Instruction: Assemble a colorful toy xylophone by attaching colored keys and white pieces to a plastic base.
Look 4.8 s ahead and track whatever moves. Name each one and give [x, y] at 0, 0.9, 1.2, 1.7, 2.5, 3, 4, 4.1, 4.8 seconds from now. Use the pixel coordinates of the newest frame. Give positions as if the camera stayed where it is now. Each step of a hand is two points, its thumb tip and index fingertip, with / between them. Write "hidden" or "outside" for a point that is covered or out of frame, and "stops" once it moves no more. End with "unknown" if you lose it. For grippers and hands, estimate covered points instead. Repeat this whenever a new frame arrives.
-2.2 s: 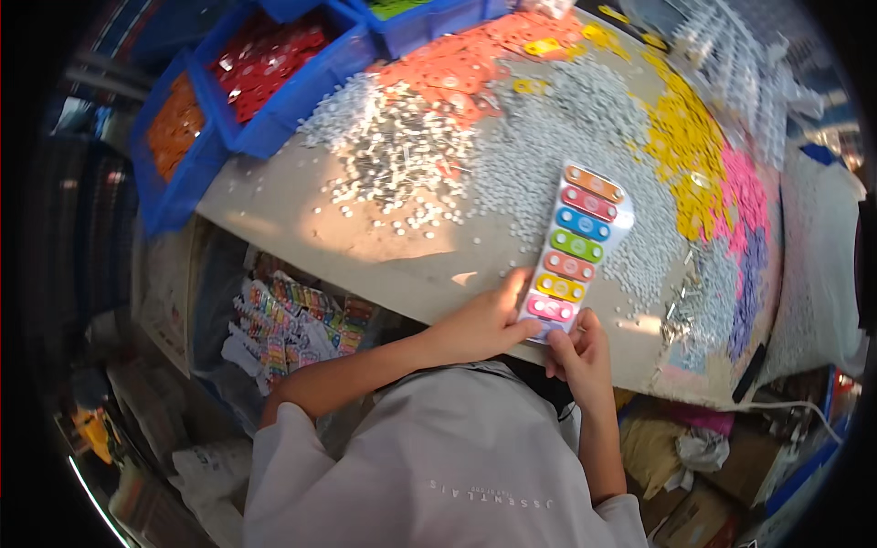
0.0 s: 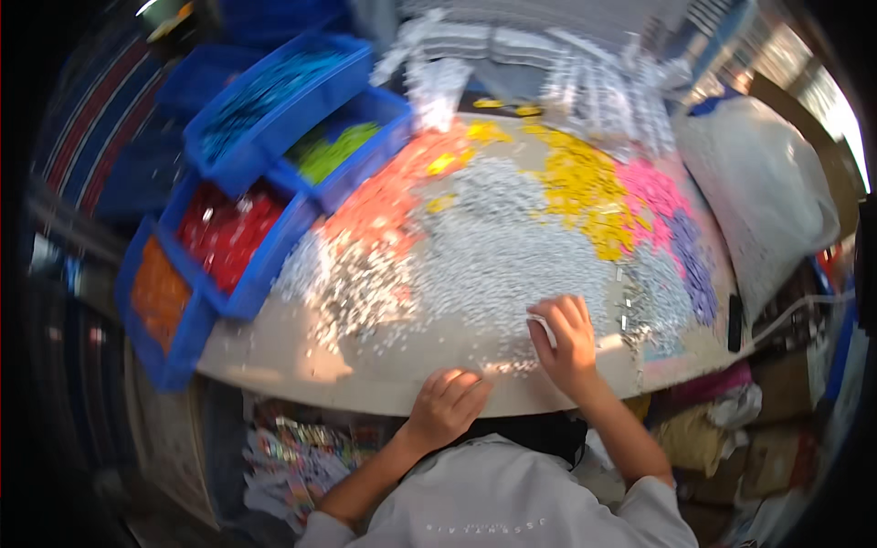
white plastic xylophone base: hidden [538, 88] [569, 99] [520, 333] stops
small metal pin: hidden hidden hidden hidden hidden [546, 319] hidden hidden [500, 276]
small metal pin: hidden hidden hidden hidden hidden hidden [494, 268] [496, 265] [503, 292]
left hand: [480, 397]/[487, 384] [449, 384]/[445, 372] [449, 377]/[443, 364] [489, 343]/[458, 305] [420, 320]/[410, 302] [399, 294]/[398, 287] [484, 264]/[479, 255] [487, 267]/[482, 258] [418, 227]/[417, 222]
right hand: [534, 320]/[535, 307] [516, 130]/[511, 113] [562, 154]/[561, 131] [501, 424]/[493, 418] [626, 349]/[630, 344] [556, 324]/[556, 318] [581, 299]/[587, 284] [613, 314]/[617, 304] [619, 334]/[621, 327]

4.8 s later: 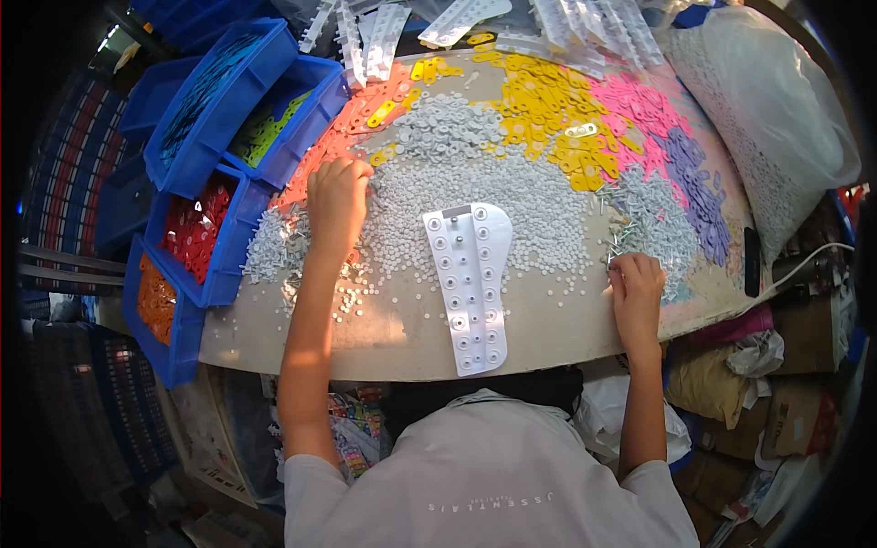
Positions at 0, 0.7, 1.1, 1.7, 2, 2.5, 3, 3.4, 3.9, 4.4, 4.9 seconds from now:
left hand: [373, 180]/[371, 175] [376, 199]/[372, 193] [438, 263]/[428, 251] [471, 278]/[466, 274] [441, 244]/[433, 237] [351, 191]/[349, 185] [467, 296]/[468, 284] [469, 298]/[471, 291] [392, 206]/[392, 201] [374, 191]/[376, 184] [462, 311]/[461, 300]
right hand: [616, 275]/[617, 267] [509, 268]/[514, 255] [473, 264]/[472, 243] [609, 268]/[613, 253] [611, 262]/[612, 256] [610, 259]/[611, 252] [496, 312]/[502, 303] [487, 316]/[492, 311] [483, 325]/[485, 319] [620, 275]/[623, 263] [623, 270]/[624, 265]

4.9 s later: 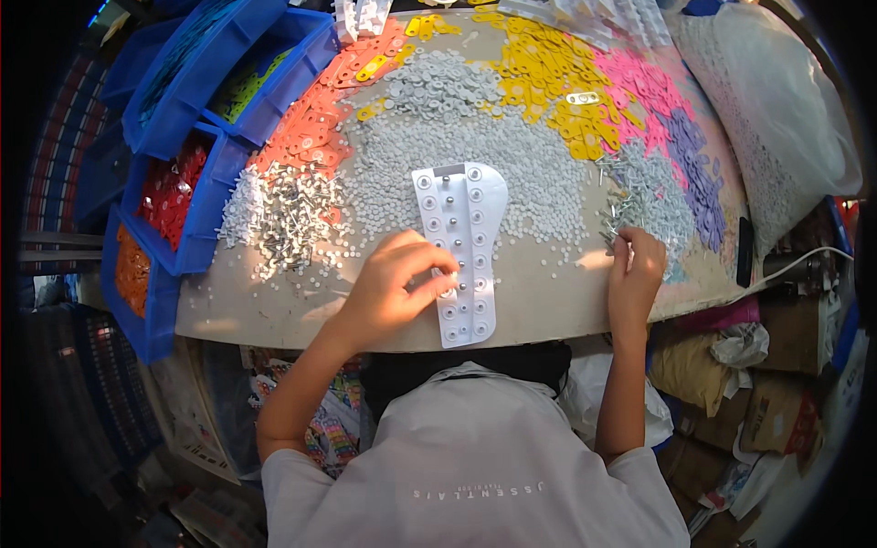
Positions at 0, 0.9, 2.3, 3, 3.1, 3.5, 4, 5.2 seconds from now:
left hand: [448, 279]/[448, 266] [461, 317]/[461, 307] [443, 155]/[439, 146] [447, 118]/[450, 116] [446, 119]/[447, 120] [436, 191]/[435, 187] [442, 194]/[438, 184] [428, 120]/[428, 117]
right hand: [618, 244]/[620, 239] [505, 304]/[505, 296] [507, 121]/[508, 114] [499, 162]/[498, 153] [496, 179]/[495, 172] [495, 191]/[497, 183] [495, 191]/[496, 184] [510, 92]/[511, 88]

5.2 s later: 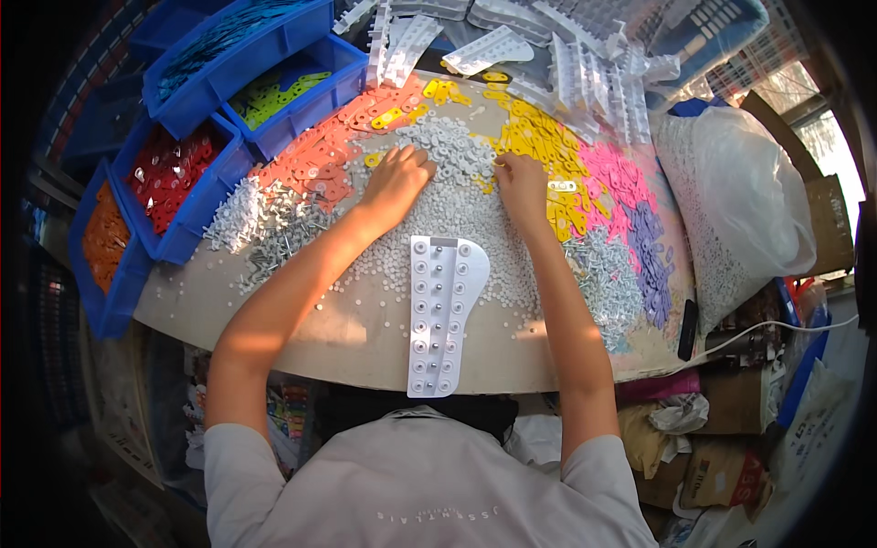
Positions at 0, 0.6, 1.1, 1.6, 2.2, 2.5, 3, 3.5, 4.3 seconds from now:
left hand: [425, 179]/[425, 176] [426, 224]/[426, 218] [422, 269]/[421, 264] [421, 270]/[420, 261] [417, 271]/[416, 263] [424, 267]/[422, 259] [417, 273]/[420, 265] [425, 260]/[418, 253] [459, 179]/[460, 175]
right hand: [500, 168]/[502, 165] [494, 171]/[496, 165] [512, 194]/[515, 194] [482, 262]/[482, 255] [466, 272]/[469, 263] [465, 277]/[465, 267] [464, 274]/[468, 267] [478, 259]/[481, 252] [502, 228]/[505, 223]

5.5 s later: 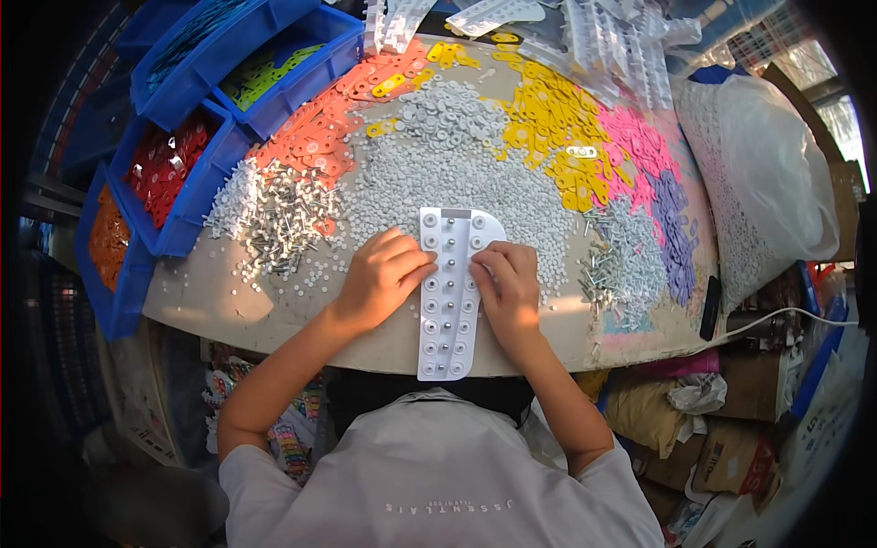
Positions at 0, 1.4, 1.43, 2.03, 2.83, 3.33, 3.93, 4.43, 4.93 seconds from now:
left hand: [431, 269]/[429, 259] [405, 138]/[399, 133] [406, 147]/[401, 142] [429, 286]/[434, 279] [410, 189]/[405, 186] [388, 109]/[388, 102] [418, 251]/[418, 241] [428, 307]/[430, 301] [428, 308]/[428, 300]
right hand: [475, 269]/[479, 259] [505, 148]/[509, 146] [510, 151]/[514, 149] [475, 289]/[476, 280] [479, 291]/[482, 287] [523, 229]/[523, 222] [503, 136]/[509, 134] [486, 294]/[486, 286] [470, 312]/[474, 301]

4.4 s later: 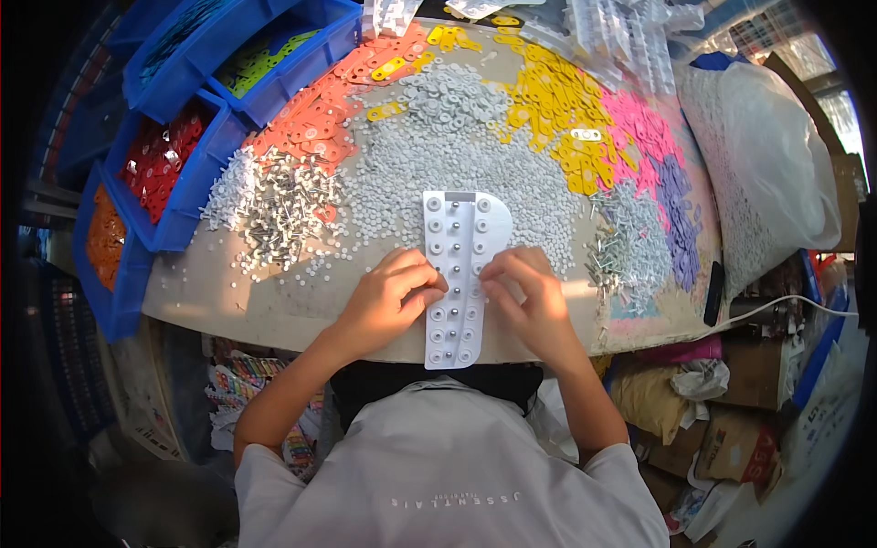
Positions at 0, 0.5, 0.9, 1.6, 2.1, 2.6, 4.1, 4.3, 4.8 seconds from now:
left hand: [435, 294]/[437, 288] [435, 295]/[435, 287] [426, 242]/[421, 233] [453, 128]/[454, 121] [428, 201]/[429, 194] [438, 319]/[440, 309] [449, 124]/[452, 119] [454, 155]/[454, 144] [439, 346]/[443, 338]
right hand: [494, 280]/[494, 271] [477, 298]/[482, 287] [486, 287]/[488, 280] [466, 126]/[466, 121] [518, 197]/[517, 186] [480, 318]/[476, 308] [493, 124]/[500, 124] [496, 138]/[506, 136] [474, 338]/[477, 333]

